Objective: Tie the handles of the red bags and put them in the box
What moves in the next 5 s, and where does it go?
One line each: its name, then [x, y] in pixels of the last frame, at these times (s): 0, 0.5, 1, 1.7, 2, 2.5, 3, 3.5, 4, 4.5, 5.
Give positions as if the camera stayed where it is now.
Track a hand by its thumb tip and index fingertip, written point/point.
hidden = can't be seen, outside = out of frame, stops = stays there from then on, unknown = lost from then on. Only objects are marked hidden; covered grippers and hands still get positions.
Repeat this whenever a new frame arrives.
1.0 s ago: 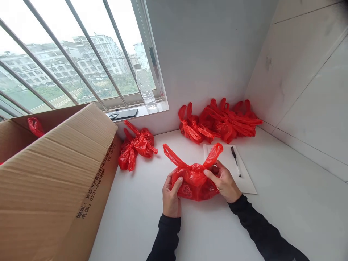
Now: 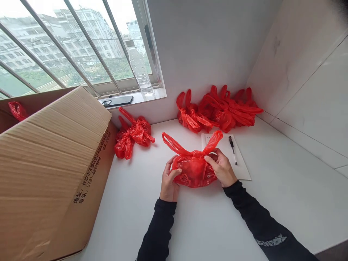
red plastic bag: [194, 170] [198, 164] [193, 162] [192, 172] [195, 176] [199, 172] [198, 174] [200, 170] [199, 171] [193, 167] [194, 163]
left hand: [181, 168]/[177, 157] [188, 168]/[189, 158] [186, 168]/[182, 159] [179, 165]/[179, 159] [190, 169]/[185, 159] [187, 168]/[187, 161] [187, 167]/[186, 159] [190, 172]/[186, 157] [190, 171]/[186, 158] [187, 168]/[182, 159] [196, 176]/[186, 155]
right hand: [205, 155]/[206, 152] [210, 151]/[212, 148] [206, 153]/[208, 149] [207, 153]/[200, 155] [195, 165]/[193, 164] [201, 158]/[198, 159] [200, 158]/[198, 163] [203, 155]/[200, 157] [200, 158]/[197, 158] [195, 169]/[193, 164] [202, 157]/[202, 147]

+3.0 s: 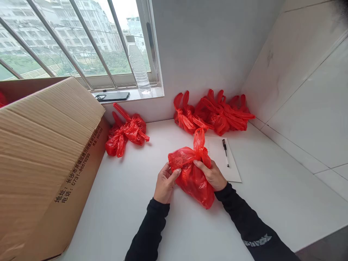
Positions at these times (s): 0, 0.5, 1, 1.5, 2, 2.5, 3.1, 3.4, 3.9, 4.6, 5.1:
red plastic bag: [192, 175] [194, 171] [193, 173] [188, 168] [189, 164] [184, 162] [185, 161] [184, 162] stops
left hand: [181, 168]/[180, 160] [184, 173]/[181, 158] [185, 172]/[181, 158] [181, 168]/[177, 159] [190, 177]/[181, 156] [187, 174]/[178, 155] [187, 174]/[177, 155] [178, 166]/[175, 157] [179, 168]/[174, 157] [172, 164]/[170, 157] [168, 163]/[158, 159]
right hand: [195, 160]/[192, 164] [198, 156]/[194, 159] [195, 160]/[192, 159] [190, 169]/[187, 164] [197, 158]/[197, 148] [191, 169]/[190, 150] [193, 165]/[192, 149] [191, 167]/[190, 151] [192, 168]/[190, 151] [191, 176]/[187, 161] [190, 169]/[189, 158]

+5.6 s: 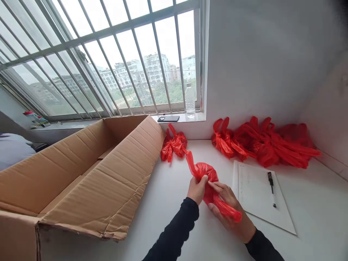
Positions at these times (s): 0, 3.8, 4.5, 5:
red plastic bag: [208, 184] [112, 163] stops
red plastic bag: [179, 144] [184, 144] [88, 131] [74, 172]
right hand: [212, 204]/[210, 183] [183, 140]/[186, 139] [123, 123]/[124, 122] [109, 174]/[104, 160]

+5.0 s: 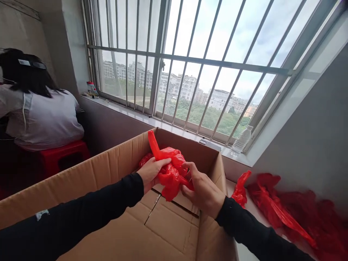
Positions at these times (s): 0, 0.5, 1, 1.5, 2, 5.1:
red plastic bag: [171, 170] [167, 192] [169, 159] [170, 165] [165, 165] hidden
red plastic bag: [239, 196] [239, 196] [239, 196] [240, 202] [263, 163] hidden
red plastic bag: [270, 205] [270, 205] [270, 205] [270, 205] hidden [242, 232]
left hand: [172, 160]/[174, 158] [169, 175]/[170, 177] [165, 164]/[168, 156] [169, 167]/[169, 160] [188, 148]/[185, 150] [262, 226]/[265, 229]
right hand: [184, 184]/[182, 166] [188, 243]/[176, 222] [246, 183]/[241, 180] [241, 192]/[243, 190] [259, 145]/[258, 146] [330, 259]/[302, 245]

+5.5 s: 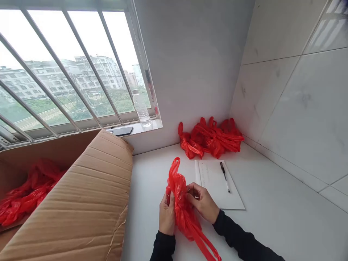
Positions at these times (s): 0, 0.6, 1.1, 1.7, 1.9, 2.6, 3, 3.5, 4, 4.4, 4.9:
red plastic bag: [180, 202] [187, 200] [191, 201] [197, 210] [199, 210] [196, 214] [196, 200] [184, 190] [186, 192] stops
left hand: [174, 190]/[177, 186] [182, 194]/[181, 183] [189, 197]/[184, 185] [194, 202]/[189, 187] [193, 205]/[189, 187] [182, 192]/[186, 198] [185, 194]/[187, 187] [185, 199]/[175, 181] [175, 192]/[177, 185] [172, 193]/[175, 186] [189, 200]/[179, 181]
right hand: [184, 193]/[184, 193] [194, 192]/[191, 183] [201, 184]/[195, 179] [197, 189]/[197, 181] [198, 188]/[197, 183] [195, 192]/[196, 193] [200, 186]/[200, 172] [196, 193]/[195, 176] [195, 196]/[193, 180] [195, 196]/[193, 181] [197, 189]/[195, 179]

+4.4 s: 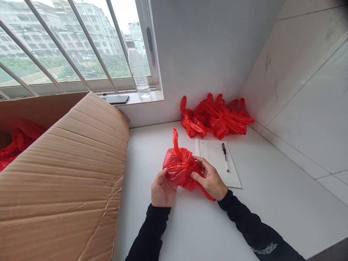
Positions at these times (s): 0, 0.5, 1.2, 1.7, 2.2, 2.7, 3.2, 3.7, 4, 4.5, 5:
red plastic bag: [182, 168] [183, 168] [183, 167] [182, 166] [180, 167] [181, 167] [183, 168] [182, 171] [190, 173] [187, 179] [187, 181]
left hand: [167, 168]/[171, 162] [184, 176]/[176, 157] [185, 173]/[178, 159] [183, 171]/[176, 156] [180, 170]/[175, 159] [180, 172]/[176, 159] [182, 172]/[179, 157] [177, 172]/[176, 160] [184, 176]/[186, 168] [178, 168]/[183, 169] [179, 168]/[183, 168]
right hand: [191, 173]/[190, 158] [195, 166]/[192, 156] [196, 166]/[194, 158] [190, 175]/[190, 158] [195, 167]/[191, 159] [194, 169]/[192, 158] [192, 173]/[191, 159] [200, 160]/[193, 157] [199, 164]/[195, 160] [203, 160]/[191, 159] [200, 163]/[191, 159]

